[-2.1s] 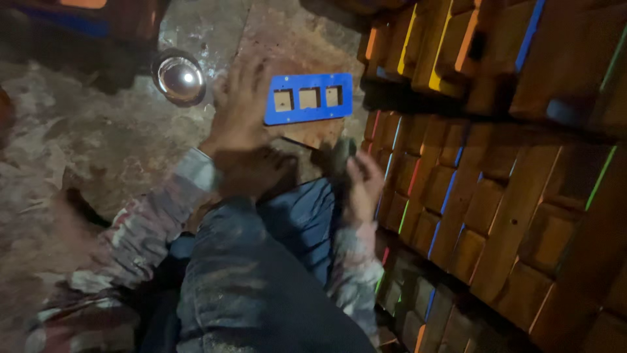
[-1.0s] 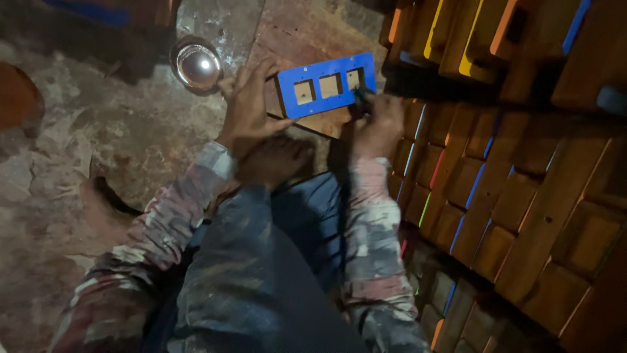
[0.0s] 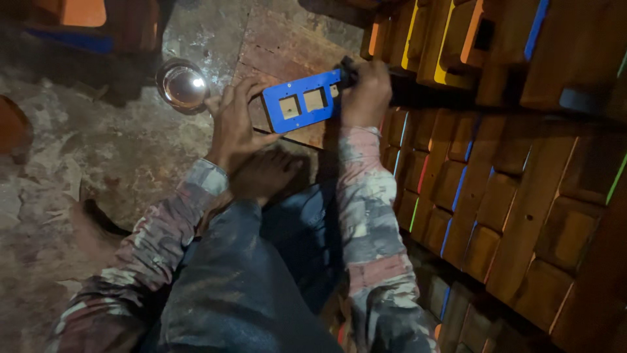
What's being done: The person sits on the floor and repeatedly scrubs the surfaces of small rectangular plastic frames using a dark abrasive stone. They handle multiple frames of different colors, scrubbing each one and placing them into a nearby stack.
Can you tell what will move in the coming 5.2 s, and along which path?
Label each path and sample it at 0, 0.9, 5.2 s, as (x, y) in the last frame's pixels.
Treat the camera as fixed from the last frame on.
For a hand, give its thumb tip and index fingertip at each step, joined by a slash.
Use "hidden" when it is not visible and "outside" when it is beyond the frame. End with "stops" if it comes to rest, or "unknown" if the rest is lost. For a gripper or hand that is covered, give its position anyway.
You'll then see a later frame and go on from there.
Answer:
dark abrasive stone: (347, 73) (326, 78) (331, 170)
blue three-hole frame: (312, 99) (310, 100) (319, 113)
left hand: (282, 134)/(257, 81) (287, 130)/(252, 72) (371, 73)/(368, 6)
right hand: (355, 82)/(350, 67) (333, 94)/(329, 72) (338, 177)/(342, 173)

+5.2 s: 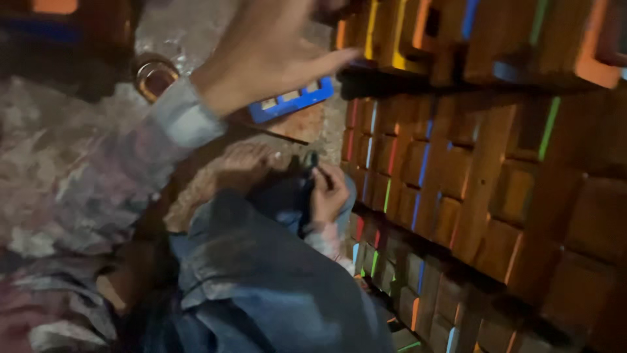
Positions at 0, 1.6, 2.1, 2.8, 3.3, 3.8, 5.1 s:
dark abrasive stone: (311, 163) (325, 140) (324, 139) (333, 139) (333, 140) (332, 141) (298, 116)
blue three-hole frame: (290, 100) hidden hidden outside outside outside hidden
right hand: (317, 170)/(321, 166) (332, 141)/(335, 134) (329, 137)/(333, 131) (339, 142)/(342, 135) (337, 143)/(342, 137) (335, 146)/(339, 141) (297, 127)/(294, 114)

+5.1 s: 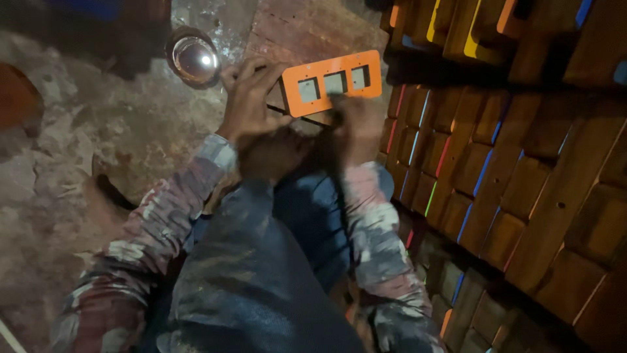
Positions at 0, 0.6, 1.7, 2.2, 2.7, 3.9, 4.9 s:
dark abrasive stone: (337, 102) (289, 108) (321, 66) (357, 61) (299, 140) (367, 174) (373, 166)
orange three-hole frame: (333, 83) (334, 82) (333, 83) (333, 82) (333, 83) outside outside
left hand: (295, 116)/(288, 63) (291, 112)/(271, 52) (299, 113)/(266, 52) (300, 114)/(266, 55) (294, 125)/(270, 63) (332, 23)/outside (394, 18)/outside
right hand: (335, 114)/(333, 100) (303, 114)/(301, 103) (335, 75)/(332, 57) (357, 71)/(352, 56) (319, 151)/(308, 138) (369, 172)/(371, 165) (370, 166)/(376, 150)

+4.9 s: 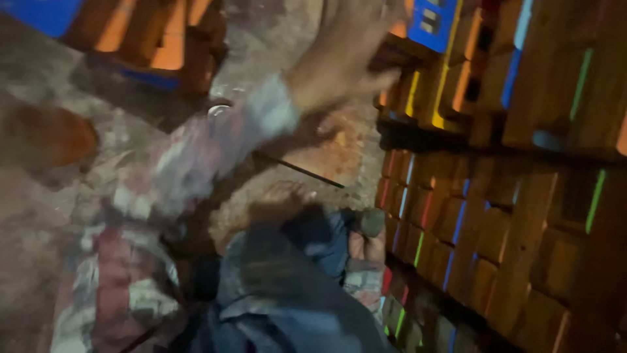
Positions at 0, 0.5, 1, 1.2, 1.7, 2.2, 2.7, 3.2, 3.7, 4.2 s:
dark abrasive stone: (370, 222) (376, 217) (369, 221) (368, 222) (366, 225) (358, 150) (303, 170) (337, 154) (319, 166) (313, 159)
blue three-hole frame: (41, 14) (48, 37) (55, 62) (169, 76) (331, 145) stops
right hand: (368, 221)/(373, 207) (369, 220)/(375, 206) (366, 221)/(372, 207) (365, 223)/(372, 207) (365, 225)/(371, 211) (364, 165)/(359, 150) (324, 169)/(319, 160) (324, 172)/(321, 160) (318, 182)/(314, 171) (317, 175)/(310, 162)

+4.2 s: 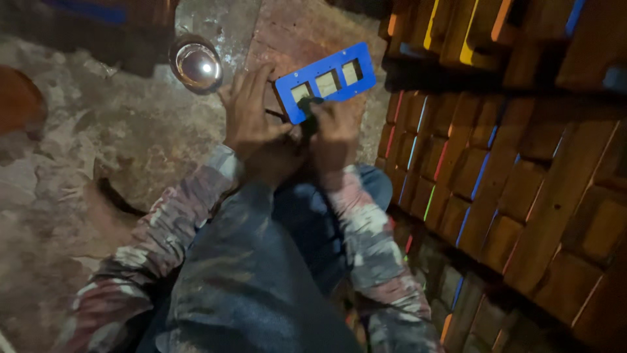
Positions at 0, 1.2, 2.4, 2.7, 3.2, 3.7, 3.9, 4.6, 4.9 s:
dark abrasive stone: (310, 107) (302, 73) (360, 62) (368, 95) (371, 89) (350, 183) (365, 179) (357, 174) (352, 175)
blue three-hole frame: (326, 83) (326, 85) (324, 86) (326, 86) (326, 86) (321, 91) (323, 92) (328, 85) outside
left hand: (292, 122)/(269, 62) (294, 125)/(260, 53) (293, 124)/(261, 56) (291, 123)/(266, 58) (290, 122)/(276, 77) (287, 134)/(281, 87) (309, 125)/(317, 96) (326, 81)/(326, 71) (354, 65)/(345, 57)
right hand: (314, 126)/(306, 111) (310, 78)/(302, 62) (367, 68)/(362, 50) (374, 104)/(375, 91) (370, 103)/(367, 86) (354, 181)/(354, 175) (365, 181)/(365, 171) (357, 173)/(358, 163) (355, 173)/(355, 162)

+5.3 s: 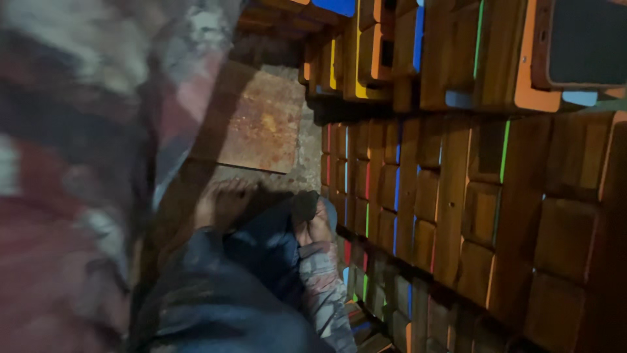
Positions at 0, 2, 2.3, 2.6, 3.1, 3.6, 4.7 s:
dark abrasive stone: (305, 205) (312, 200) (312, 200) (316, 204) (314, 204) (304, 195) (296, 134)
green three-hole frame: hidden hidden hidden (229, 84) (245, 113) (254, 129) (262, 133)
right hand: (304, 203)/(303, 192) (313, 200)/(315, 183) (311, 201)/(313, 185) (315, 204)/(317, 190) (313, 205)/(316, 191) (306, 202)/(310, 185) (303, 148)/(294, 133)

